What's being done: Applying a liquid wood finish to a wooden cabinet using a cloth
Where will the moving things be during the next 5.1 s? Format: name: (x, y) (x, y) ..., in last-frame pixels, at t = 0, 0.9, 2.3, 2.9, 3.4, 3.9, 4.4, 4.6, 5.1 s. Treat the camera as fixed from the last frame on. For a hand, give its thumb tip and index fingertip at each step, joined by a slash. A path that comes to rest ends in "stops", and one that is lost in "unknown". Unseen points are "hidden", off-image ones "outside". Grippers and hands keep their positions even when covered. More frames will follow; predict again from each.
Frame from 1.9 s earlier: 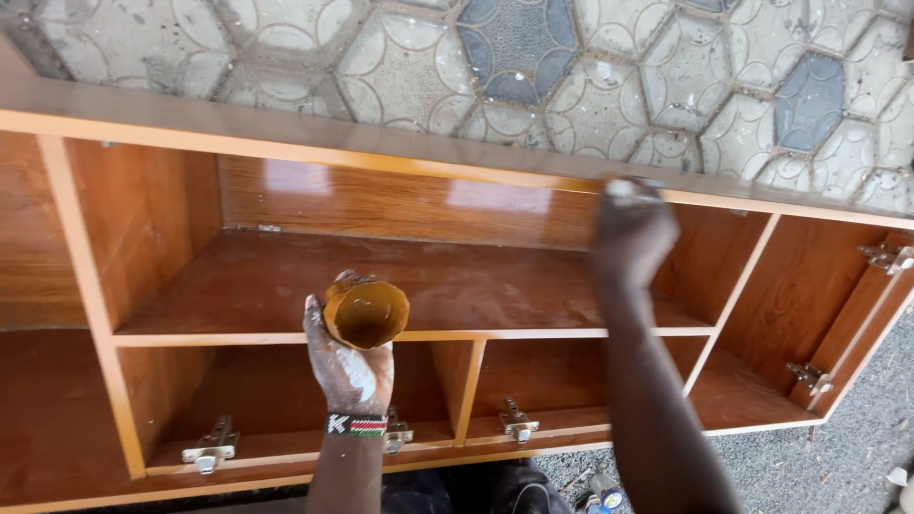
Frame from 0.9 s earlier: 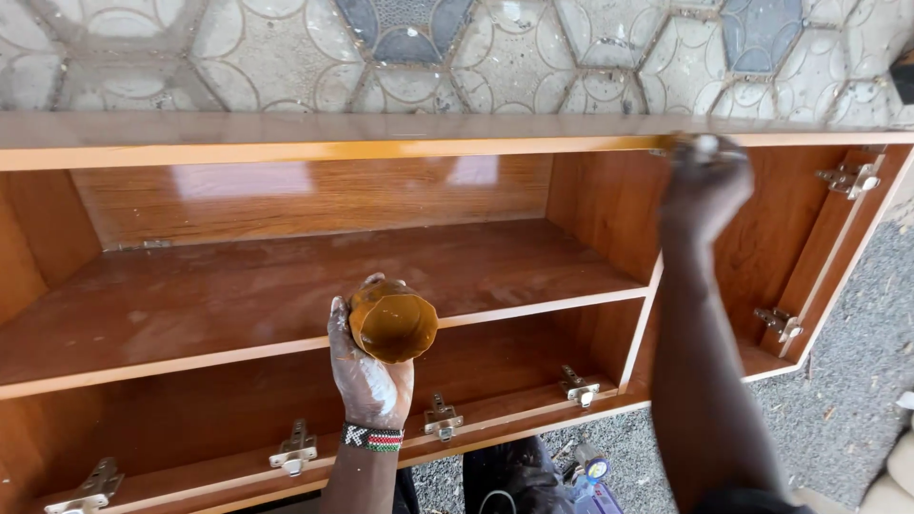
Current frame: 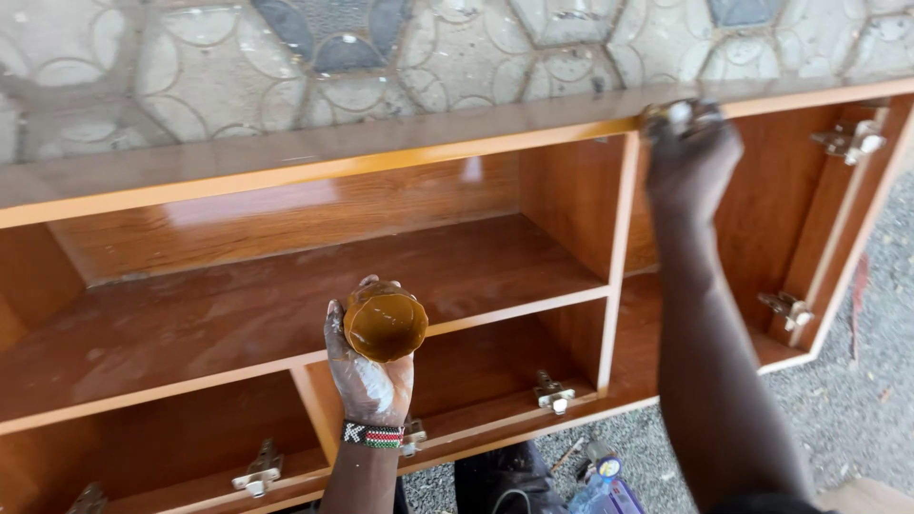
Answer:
brown-stained cut plastic cup: (384, 321) (375, 330) (148, 416) (33, 459) (258, 386) (456, 396) (605, 397) (655, 394) (693, 400)
white cloth dauber with stained tip: (668, 119) (518, 145) (160, 182) outside (237, 450) (482, 430) (664, 445) (702, 443) (757, 434)
left hand: (333, 307)/(373, 282) (325, 309)/(346, 292) (74, 428)/(120, 375) outside (189, 364)/(233, 330) (404, 369)/(446, 345) (565, 356)/(581, 342) (614, 355)/(632, 347) (668, 355)/(684, 346)
right hand: (658, 108)/(667, 134) (515, 152)/(517, 134) (133, 183)/(166, 179) outside (244, 465)/(251, 459) (496, 449)/(478, 427) (654, 456)/(651, 433) (696, 450)/(685, 424) (757, 446)/(734, 422)

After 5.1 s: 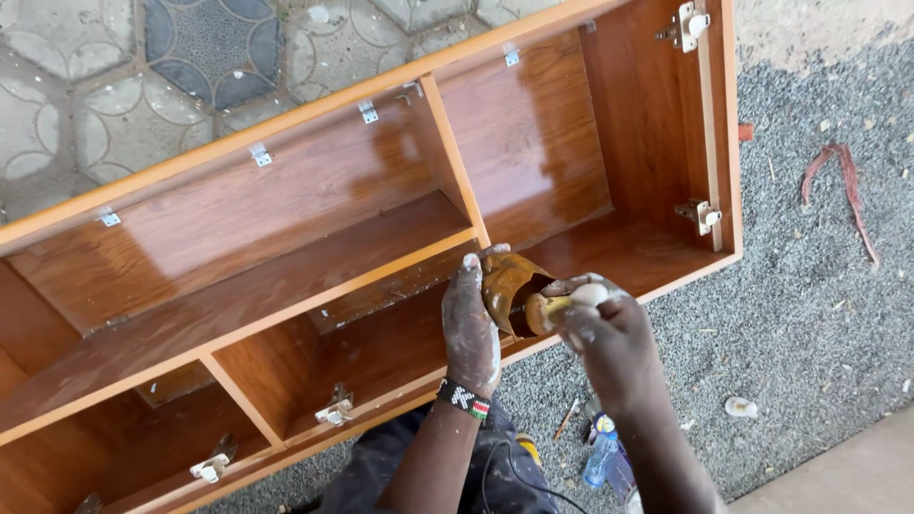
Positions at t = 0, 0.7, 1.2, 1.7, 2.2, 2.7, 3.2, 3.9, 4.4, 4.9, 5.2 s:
brown-stained cut plastic cup: (516, 293) (456, 308) (490, 262) (573, 241) (590, 251) (552, 256) (530, 260) (520, 256) (506, 254) (496, 255) (502, 243)
white cloth dauber with stained tip: (558, 306) (502, 345) (509, 288) (612, 253) (625, 290) (622, 289) (590, 285) (567, 286) (608, 279) (555, 280) (566, 285)
left hand: (476, 256)/(503, 247) (403, 274)/(445, 261) (443, 235)/(482, 223) (524, 211)/(559, 202) (539, 224)/(571, 214) (497, 231)/(530, 217) (476, 239)/(507, 223) (463, 244)/(493, 221) (450, 242)/(478, 222) (439, 233)/(472, 216) (444, 220)/(478, 204)
right hand: (558, 317)/(538, 300) (512, 345)/(500, 341) (509, 300)/(508, 287) (612, 267)/(608, 248) (639, 292)/(624, 283) (626, 289)/(618, 285) (594, 304)/(586, 303) (564, 291)/(576, 293) (627, 281)/(612, 270) (560, 288)/(566, 297) (569, 295)/(566, 300)

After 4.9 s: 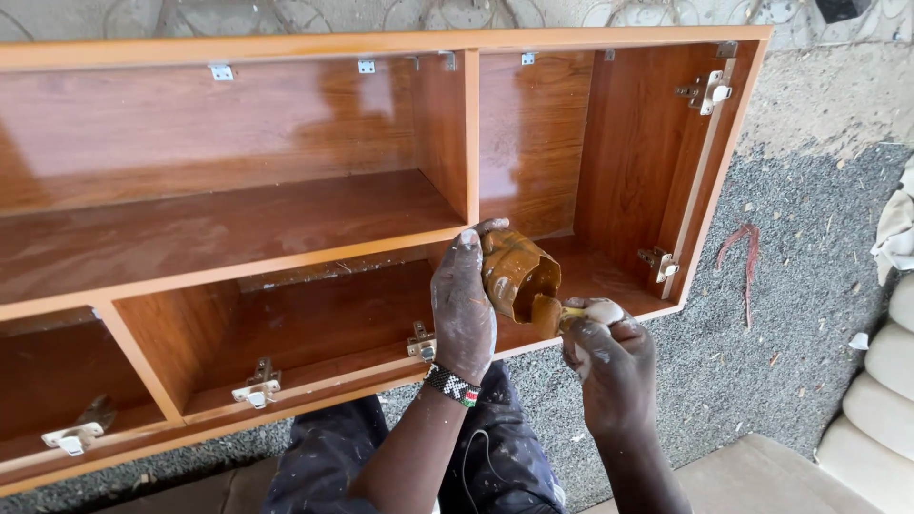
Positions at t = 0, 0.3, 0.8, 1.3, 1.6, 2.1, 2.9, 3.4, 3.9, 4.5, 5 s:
brown-stained cut plastic cup: (520, 276) (528, 264) (620, 222) (628, 175) (595, 175) (602, 173) (378, 231) (336, 246) (563, 200) (643, 207) (506, 204)
white cloth dauber with stained tip: (568, 314) (573, 320) (696, 244) (785, 36) (667, 34) (817, 31) (465, 42) (354, 57) (710, 36) (775, 14) (549, 8)
left hand: (466, 237)/(502, 227) (474, 224)/(511, 216) (576, 193)/(601, 182) (589, 143)/(610, 138) (559, 148)/(575, 144) (563, 149)/(587, 147) (317, 221)/(352, 189) (269, 237)/(310, 209) (517, 172)/(549, 159) (602, 176)/(628, 167) (449, 192)/(479, 164)
right hand: (570, 323)/(577, 335) (573, 330)/(571, 336) (695, 247)/(697, 251) (779, 39)/(784, 34) (661, 36)/(668, 34) (806, 27)/(810, 30) (458, 48)/(466, 46) (361, 67)/(356, 41) (711, 34)/(708, 47) (772, 4)/(766, 5) (547, 10)/(559, 4)

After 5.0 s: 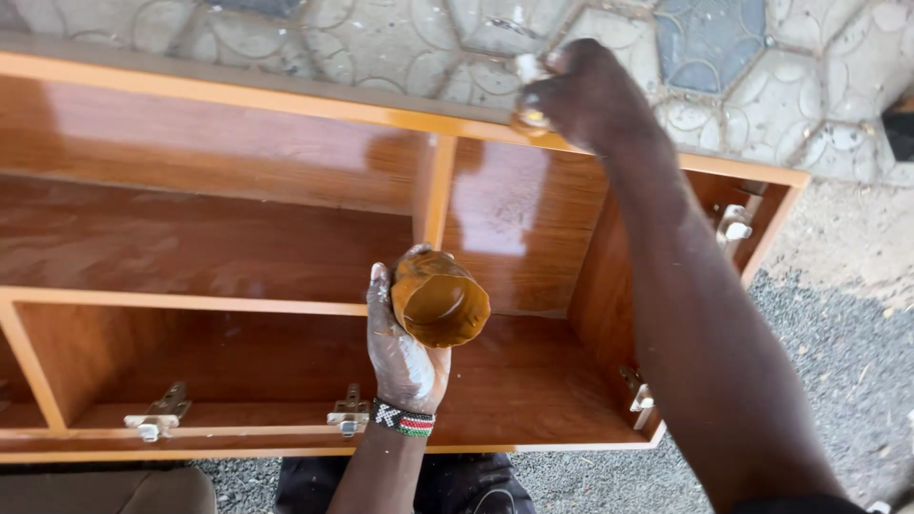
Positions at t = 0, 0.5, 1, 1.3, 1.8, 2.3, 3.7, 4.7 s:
brown-stained cut plastic cup: (438, 300) (182, 321) (61, 347) (155, 293) (103, 308) (183, 323) (593, 375) (668, 319)
white cloth dauber with stained tip: (531, 103) (370, 107) outside outside (97, 336) (211, 351) (635, 425) (699, 354)
left hand: (375, 273)/(422, 248) (113, 300)/(148, 276) outside/(36, 298) (86, 315)/(112, 281) (36, 293)/(96, 257) (122, 291)/(163, 274) (558, 324)/(591, 328) (643, 270)/(662, 275)
right hand: (525, 106)/(546, 100) (359, 106)/(377, 102) outside outside (108, 343)/(97, 328) (204, 367)/(216, 333) (636, 440)/(624, 429) (705, 364)/(708, 344)

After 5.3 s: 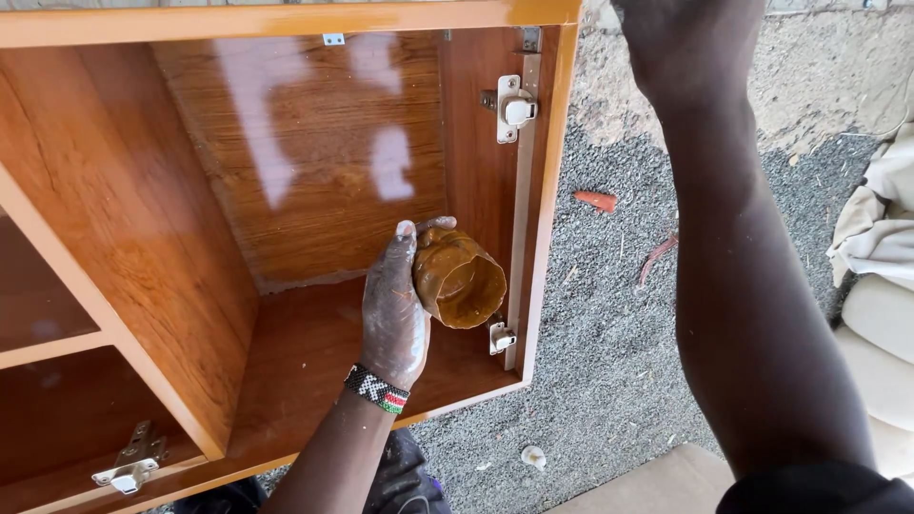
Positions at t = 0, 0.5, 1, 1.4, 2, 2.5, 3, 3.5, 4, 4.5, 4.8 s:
brown-stained cut plastic cup: (458, 278) (471, 309) (474, 370) (419, 403) (205, 499) (345, 502) outside outside outside outside outside
white cloth dauber with stained tip: (550, 252) (556, 223) (531, 406) (527, 402) (230, 498) (536, 416) outside outside outside (399, 510) (377, 419)
left hand: (403, 229)/(450, 225) (432, 256)/(464, 256) (453, 322)/(478, 317) (398, 361)/(425, 349) (147, 472)/(190, 445) (304, 461)/(353, 452) outside outside outside outside/(290, 501) (240, 500)/(266, 493)

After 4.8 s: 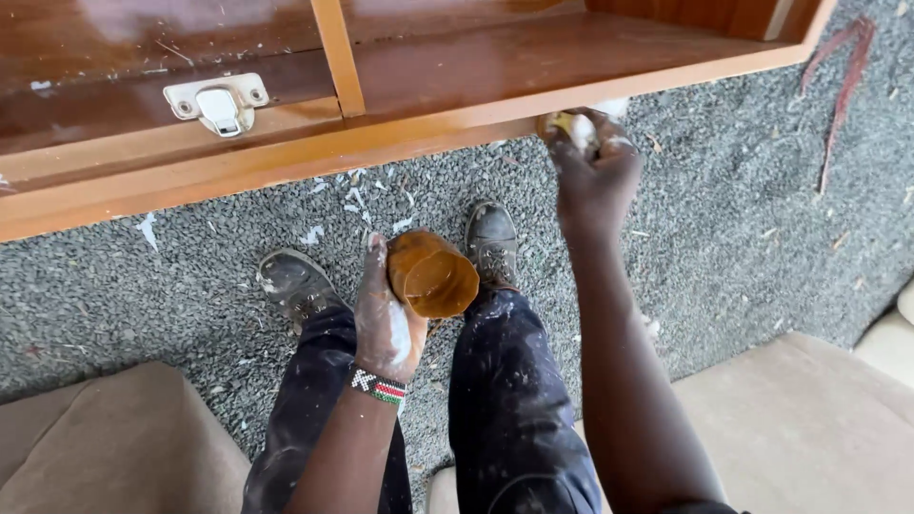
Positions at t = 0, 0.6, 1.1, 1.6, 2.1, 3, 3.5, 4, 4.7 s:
brown-stained cut plastic cup: (431, 276) (402, 258) (417, 253) (426, 261) (399, 264) (324, 294) (323, 299) (379, 289) (392, 287)
white cloth dauber with stained tip: (570, 130) (550, 125) (501, 150) (435, 158) (513, 139) (543, 131) (413, 165) (411, 315) (427, 298)
left hand: (380, 239)/(415, 234) (357, 233)/(393, 223) (380, 226)/(406, 221) (398, 222)/(427, 226) (353, 245)/(388, 231) (270, 282)/(297, 275) (271, 288)/(294, 277) (309, 276)/(367, 240) (333, 255)/(367, 248)
right hand: (546, 140)/(569, 118) (557, 143)/(550, 144) (503, 166)/(499, 138) (438, 171)/(441, 142) (524, 157)/(537, 134) (534, 129)/(541, 130) (408, 168)/(432, 159) (421, 335)/(427, 322) (427, 307)/(428, 291)

